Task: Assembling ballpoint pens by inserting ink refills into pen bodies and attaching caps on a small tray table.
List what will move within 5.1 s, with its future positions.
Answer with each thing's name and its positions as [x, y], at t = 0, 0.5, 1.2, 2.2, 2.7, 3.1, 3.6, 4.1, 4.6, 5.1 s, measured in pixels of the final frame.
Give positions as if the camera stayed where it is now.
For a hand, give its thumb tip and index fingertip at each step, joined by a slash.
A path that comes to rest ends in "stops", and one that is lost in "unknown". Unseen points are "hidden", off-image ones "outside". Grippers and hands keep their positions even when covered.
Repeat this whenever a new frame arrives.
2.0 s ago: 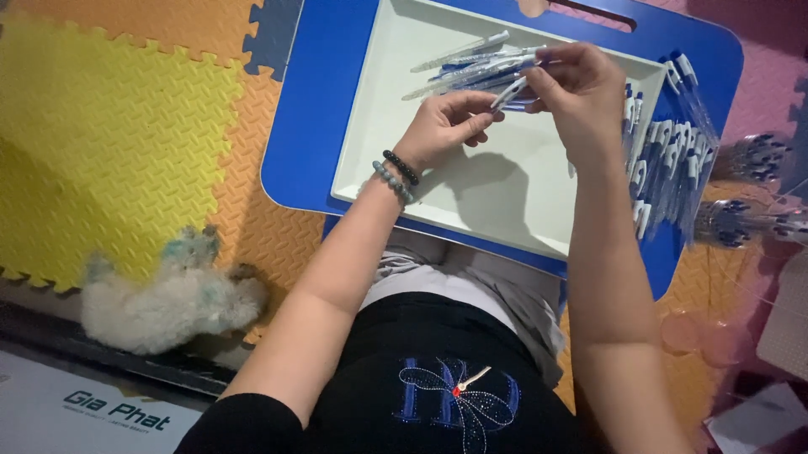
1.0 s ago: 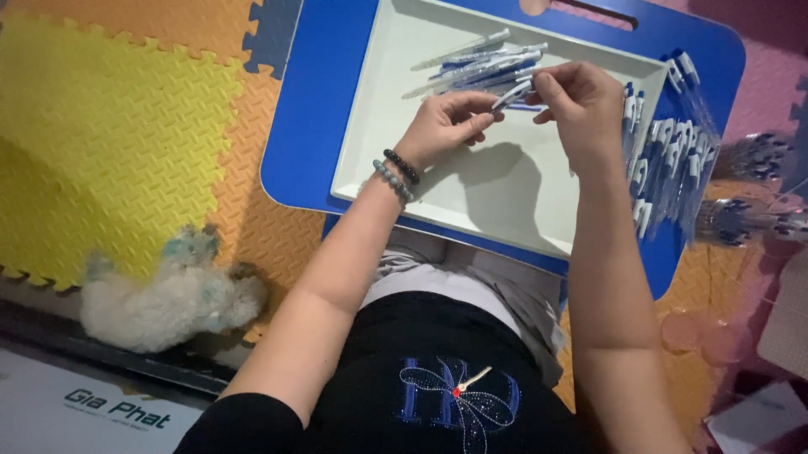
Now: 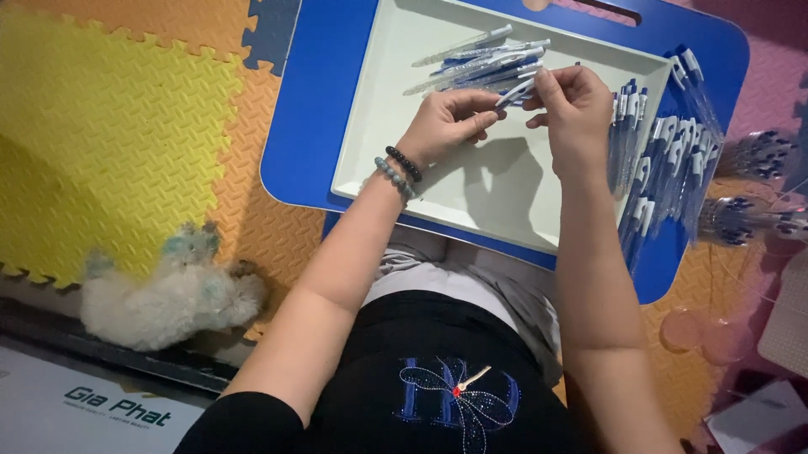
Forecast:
right hand: [541, 74]/[544, 82] [543, 78]/[541, 76] [545, 73]/[543, 78] [529, 77]/[522, 77] [530, 76]/[527, 78] [536, 77]/[539, 87] [534, 81]/[546, 95] [535, 75]/[535, 81] [544, 67]/[542, 71] [529, 65]/[528, 67]

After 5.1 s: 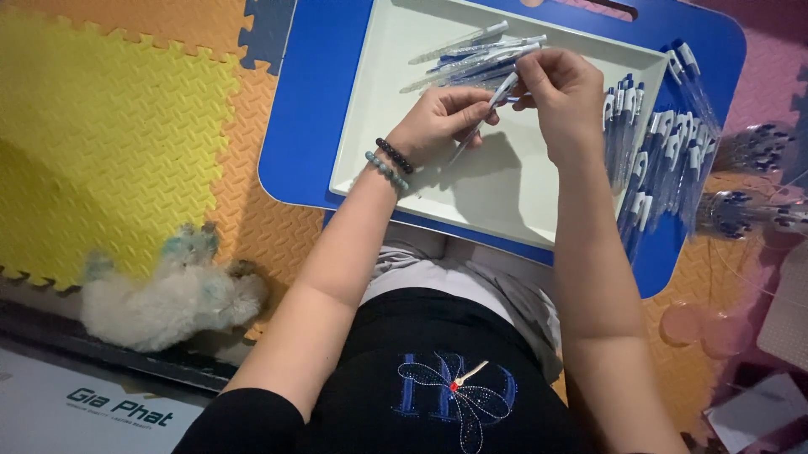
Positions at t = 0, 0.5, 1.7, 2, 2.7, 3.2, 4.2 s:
right hand: [524, 62]/[523, 64] [514, 80]/[515, 77] [528, 68]/[529, 71] [530, 66]/[531, 71] [557, 52]/[562, 58] [544, 64]/[548, 62] [545, 68]/[550, 56]

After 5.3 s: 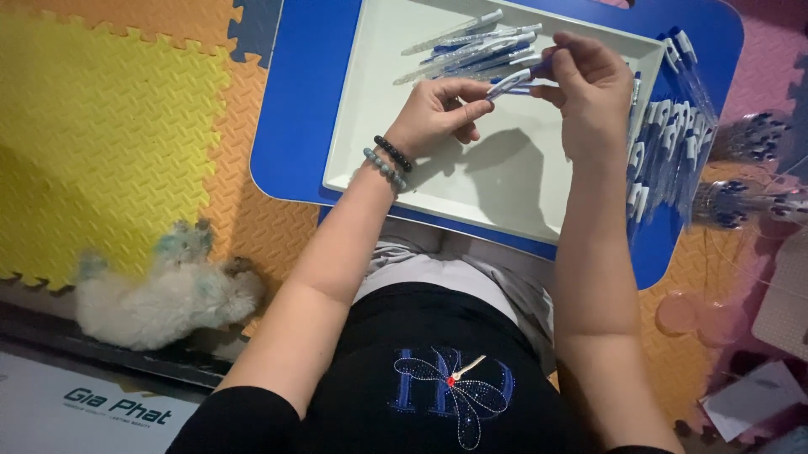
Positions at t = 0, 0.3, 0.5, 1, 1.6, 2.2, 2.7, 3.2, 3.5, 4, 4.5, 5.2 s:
right hand: [559, 54]/[560, 36] [562, 52]/[567, 43] [560, 53]/[565, 44] [562, 53]/[573, 52] [554, 61]/[566, 45] [555, 56]/[563, 40] [534, 46]/[561, 31] [525, 47]/[547, 34] [531, 47]/[543, 29] [528, 45]/[536, 26] [532, 44]/[543, 28] [532, 51]/[531, 29]

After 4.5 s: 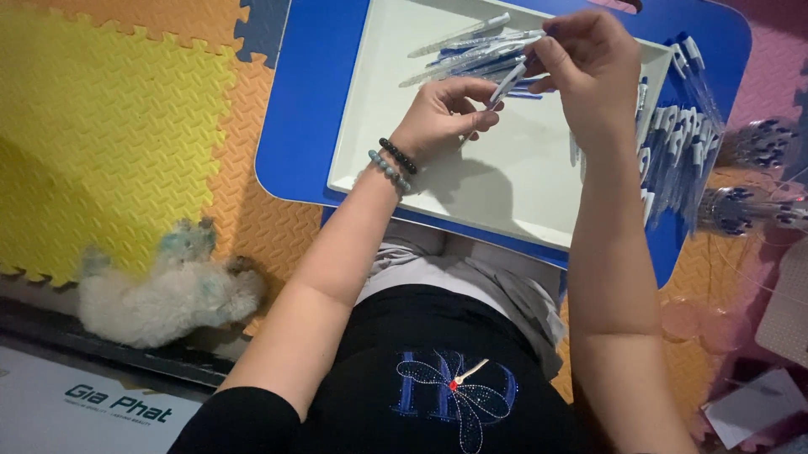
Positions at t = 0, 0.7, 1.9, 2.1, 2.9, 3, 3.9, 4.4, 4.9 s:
right hand: [540, 45]/[551, 28] [540, 51]/[539, 29] [535, 55]/[540, 55] [537, 58]/[541, 56] [532, 63]/[530, 58] [532, 63]/[530, 62] [526, 68]/[531, 75] [528, 62]/[533, 72] [527, 72]/[530, 67]

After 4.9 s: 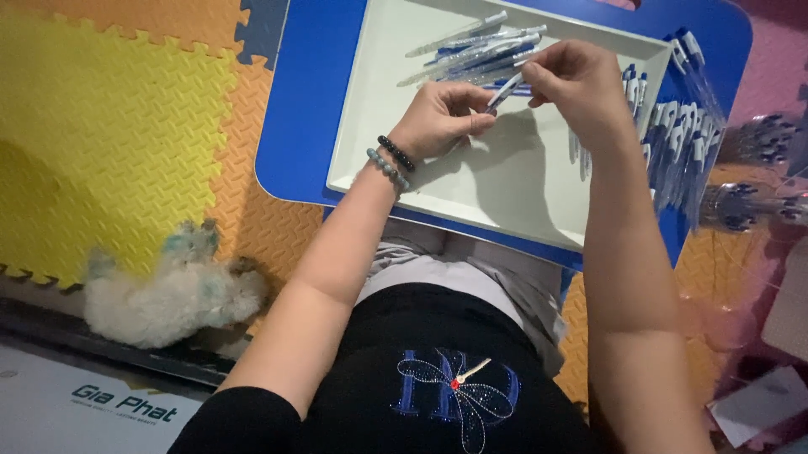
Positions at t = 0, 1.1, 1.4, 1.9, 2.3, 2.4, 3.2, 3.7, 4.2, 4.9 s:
clear ballpoint pen with white clip: [490, 107] [490, 105] [487, 107] [481, 112] [471, 105] [469, 106] [472, 113] [475, 118] [479, 123] [490, 113]
left hand: [491, 123]/[496, 102] [492, 120]/[497, 101] [491, 119]/[497, 95] [484, 105]/[496, 94] [480, 93]/[494, 82] [477, 92]/[491, 81] [476, 100]/[492, 84] [484, 102]/[498, 87] [485, 104]/[504, 88] [489, 123]/[506, 93]
right hand: [525, 70]/[528, 65] [526, 69]/[527, 71] [535, 53]/[533, 59] [517, 60]/[515, 65] [514, 65]/[520, 51] [510, 69]/[515, 64] [519, 70]/[514, 56] [503, 79]/[503, 69] [521, 67]/[519, 60] [533, 57]/[530, 62]

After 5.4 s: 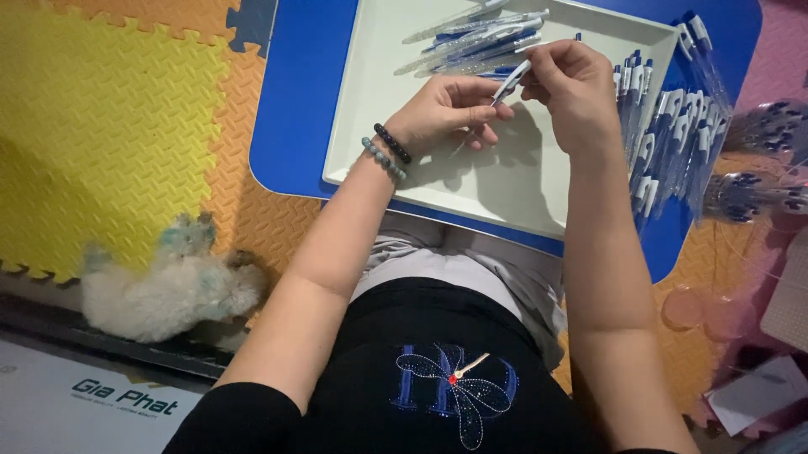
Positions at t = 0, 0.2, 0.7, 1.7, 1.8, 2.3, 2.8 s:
right hand: [537, 52]/[532, 56] [538, 58]/[544, 65] [536, 57]/[540, 62] [527, 56]/[531, 52] [526, 58]/[531, 55] [525, 60]/[527, 61] [519, 73]/[521, 60]

